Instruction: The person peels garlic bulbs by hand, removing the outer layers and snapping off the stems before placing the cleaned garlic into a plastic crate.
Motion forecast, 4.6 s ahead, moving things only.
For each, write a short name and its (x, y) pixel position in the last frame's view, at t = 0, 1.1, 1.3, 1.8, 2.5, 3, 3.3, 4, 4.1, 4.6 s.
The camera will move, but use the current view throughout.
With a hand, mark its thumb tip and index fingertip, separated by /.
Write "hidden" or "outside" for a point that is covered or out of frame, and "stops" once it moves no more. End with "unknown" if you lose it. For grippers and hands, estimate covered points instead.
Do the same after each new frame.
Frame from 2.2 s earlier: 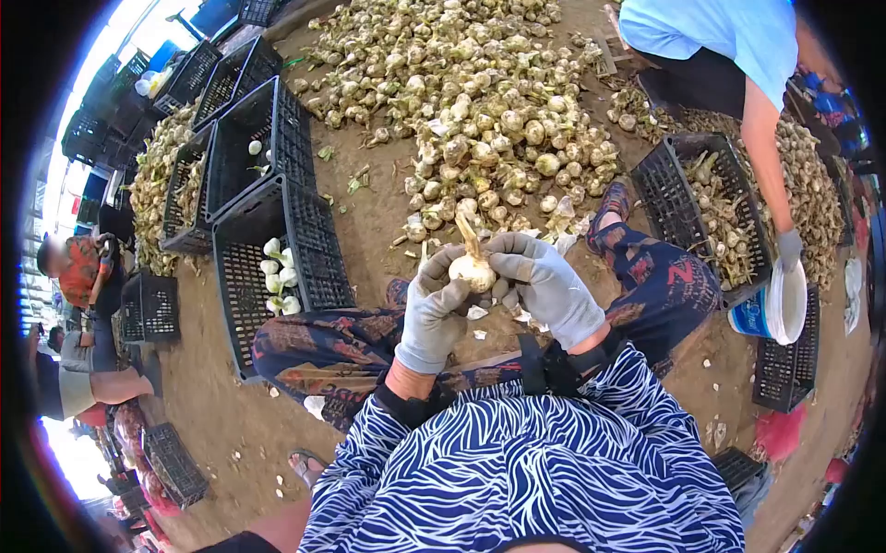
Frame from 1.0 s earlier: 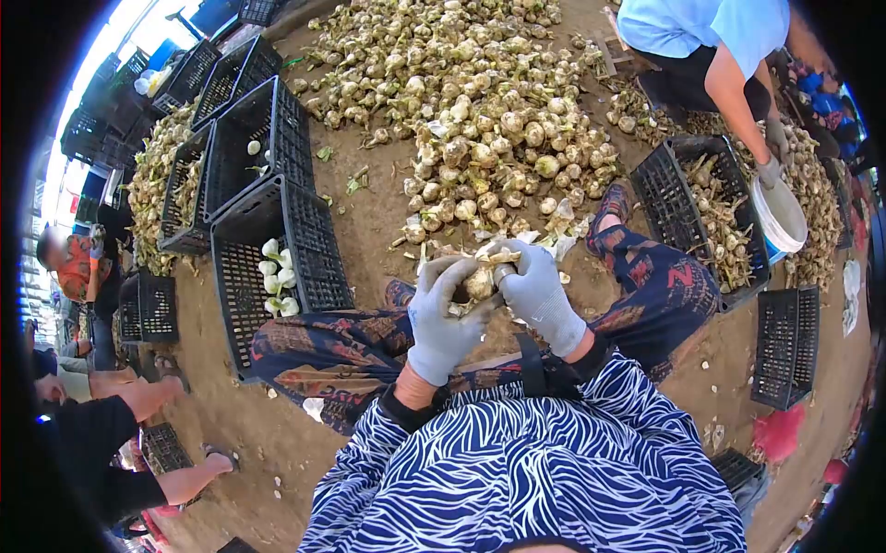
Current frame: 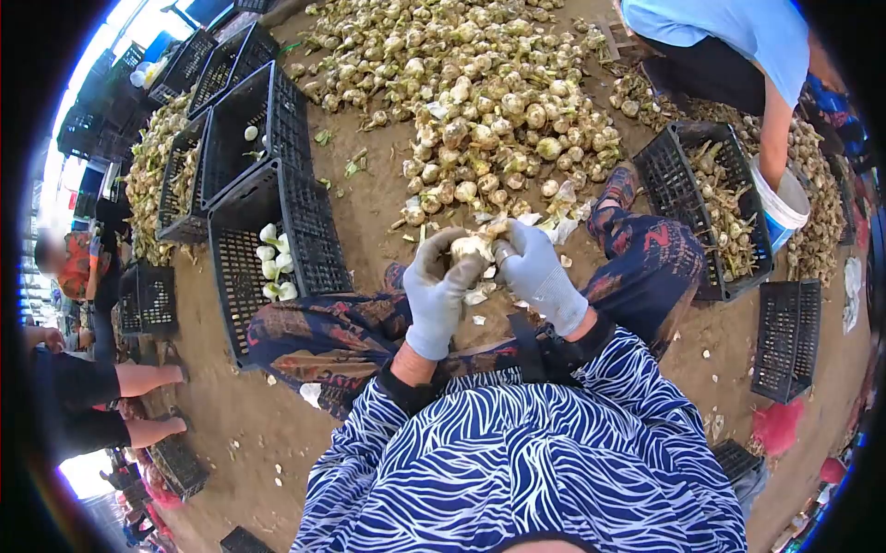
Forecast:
garlic bulb: (471, 252) (482, 302) (470, 254) (488, 216) (522, 197) (516, 261) (508, 233) (518, 220) (523, 229) (548, 229)
left hand: (468, 254)/(460, 234) (474, 274)/(502, 288) (450, 236)/(472, 239) (473, 236)/(473, 224) (475, 258)/(471, 236) (503, 258)/(522, 243) (493, 239)/(501, 218) (523, 234)/(509, 200) (526, 242)/(512, 209) (558, 241)/(544, 203)
right hand: (494, 244)/(492, 237) (497, 212)/(494, 200) (488, 265)/(473, 220) (506, 237)/(495, 202) (553, 194)/(528, 181) (509, 227)/(504, 210) (520, 226)/(520, 223) (538, 233)/(529, 222) (546, 242)/(536, 232) (573, 227)/(568, 220)

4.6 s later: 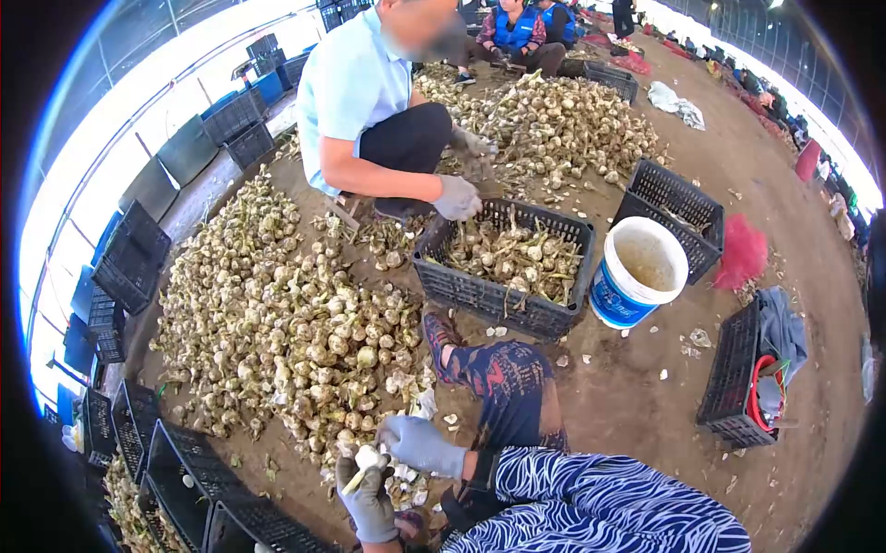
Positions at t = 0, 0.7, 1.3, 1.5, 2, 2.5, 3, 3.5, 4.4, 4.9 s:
garlic bulb: (368, 459) (363, 472) (374, 474) (362, 468) (334, 488) (332, 497) (360, 493) (336, 496) (343, 510) (336, 507)
left hand: (371, 468)/(350, 448) (372, 465)/(368, 458) (368, 473)/(357, 458) (335, 472)/(356, 469) (314, 491)/(336, 480) (313, 501)/(324, 489) (346, 490)/(342, 484) (315, 493)/(337, 485) (320, 501)/(346, 499) (314, 496)/(339, 489)
right hand: (385, 438)/(383, 433) (360, 449)/(352, 454) (358, 443)/(352, 450) (358, 440)/(359, 439) (328, 492)/(328, 471) (340, 494)/(335, 487) (370, 492)/(367, 488) (345, 496)/(345, 480) (333, 506)/(345, 499) (331, 502)/(341, 494)

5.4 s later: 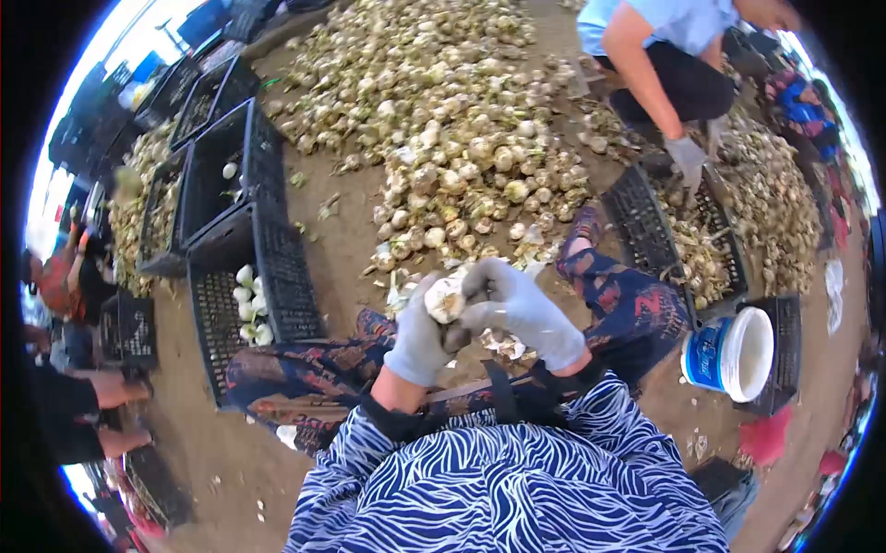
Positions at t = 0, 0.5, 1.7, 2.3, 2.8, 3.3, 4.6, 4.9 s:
garlic bulb: hidden hidden hidden hidden hidden (489, 250) (503, 296) (499, 281)
left hand: (458, 308)/(460, 286) (455, 297)/(472, 287) (415, 277)/(397, 276) (562, 348)/(564, 336) (522, 255)/(531, 245) (490, 245)/(480, 235) (497, 313)/(509, 273) (497, 299)/(507, 257)
right hand: (464, 315)/(471, 299) (504, 264)/(485, 257) (633, 119)/(608, 112) (671, 136)/(643, 126) (693, 158)/(668, 147) (552, 217)/(548, 219) (510, 289)/(503, 292) (503, 279)/(494, 277)

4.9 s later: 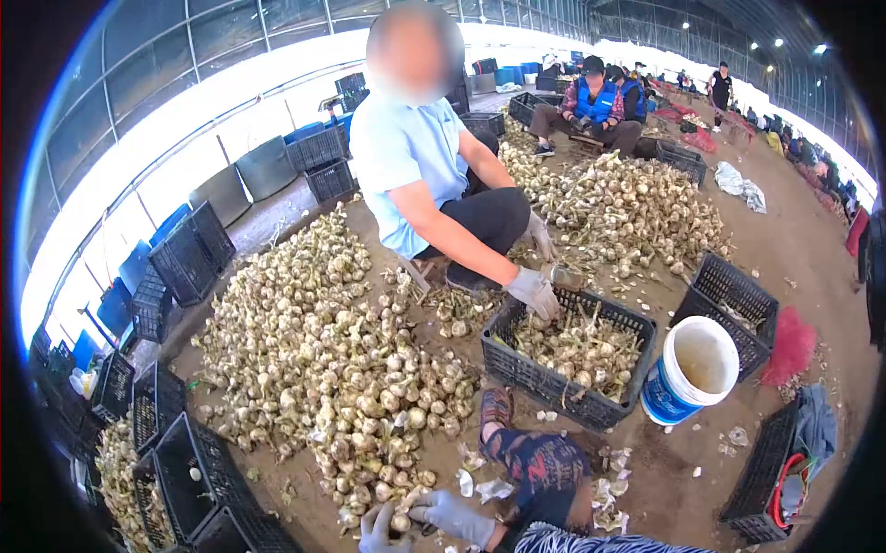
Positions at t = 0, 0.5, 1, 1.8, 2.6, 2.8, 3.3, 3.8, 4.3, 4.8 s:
garlic bulb: (401, 517) (409, 493) (411, 509) (378, 552) outside (362, 539) (372, 548) (351, 552) outside outside
left hand: (405, 530)/(388, 505) (415, 504)/(398, 486) (420, 517)/(400, 491) outside/(360, 542) (338, 551)/(358, 539) (359, 546)/(359, 534) (350, 542)/(370, 542) (326, 549)/(353, 542) outside/(338, 552) outside
right hand: (407, 512)/(403, 513) (426, 488)/(418, 488) (418, 504)/(417, 505) (387, 540)/(382, 538) (379, 547)/(380, 537) (383, 541)/(385, 535) (387, 546)/(380, 532) (403, 528)/(389, 517) outside outside

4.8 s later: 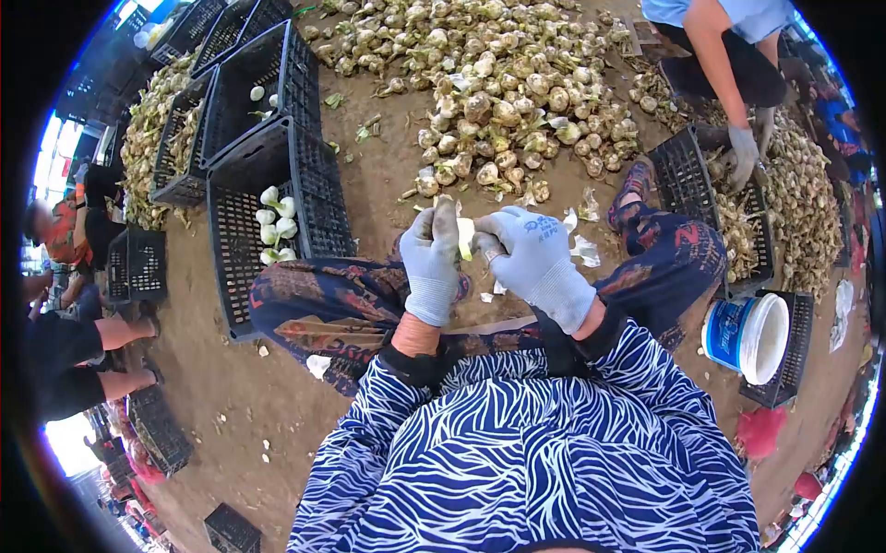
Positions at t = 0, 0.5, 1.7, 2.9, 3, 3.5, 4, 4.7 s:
garlic bulb: (464, 235) (476, 236) (471, 211) (463, 204) (465, 204) (472, 216) (485, 230) (498, 251)
garlic bulb: hidden hidden hidden hidden (573, 283) (546, 276) (510, 188) (533, 231)
left hand: (444, 204)/(457, 218) (463, 212)/(470, 224) (445, 192)/(472, 183) (451, 190)/(455, 169) (456, 193)/(452, 170) (471, 190)/(473, 185) (519, 219)/(483, 176) (536, 253)/(510, 210)
right hand: (483, 242)/(481, 228) (496, 243)/(501, 233) (527, 214)/(525, 211) (530, 193)/(534, 188) (570, 210)/(581, 205) (543, 283)/(552, 277) (510, 182)/(515, 185) (538, 221)/(525, 210)

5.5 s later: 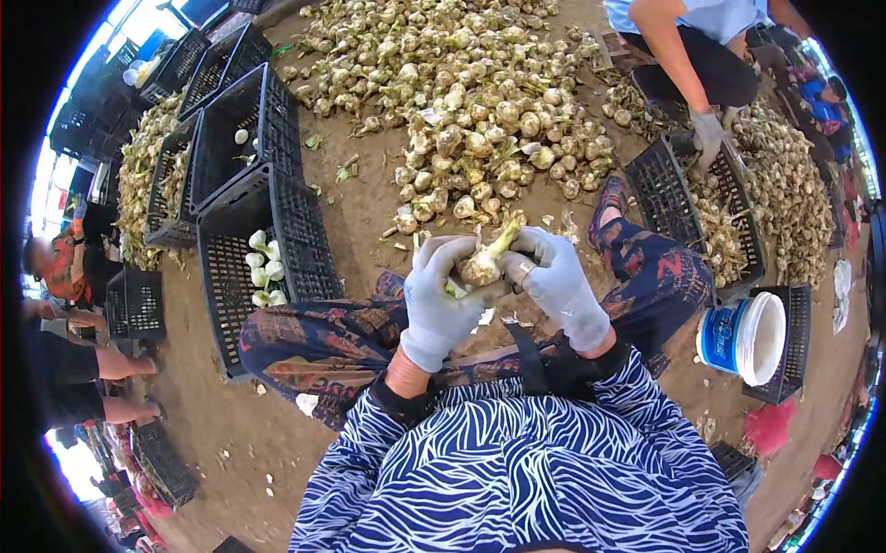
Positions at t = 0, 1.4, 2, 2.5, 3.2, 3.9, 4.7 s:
garlic bulb: (455, 288) (469, 343) (472, 300) (494, 290) (240, 150) stops
garlic bulb: (480, 270) (504, 316) (501, 260) (496, 203) (258, 112) (277, 107) hidden
garlic bulb: (406, 221) (406, 221) (406, 221) (406, 221) (406, 221) (447, 238) (456, 242)
left hand: (496, 283)/(472, 244) (511, 327)/(518, 308) (470, 243)/(485, 260) (498, 231)/(505, 205) (283, 138)/(293, 137) (444, 224)/(445, 231) (470, 252)/(461, 227)
right hand: (504, 261)/(500, 258) (505, 238)/(491, 231) (501, 277)/(501, 233) (532, 232)/(506, 183) (532, 115)/(523, 98) (520, 155)/(514, 135) (496, 239)/(476, 235)

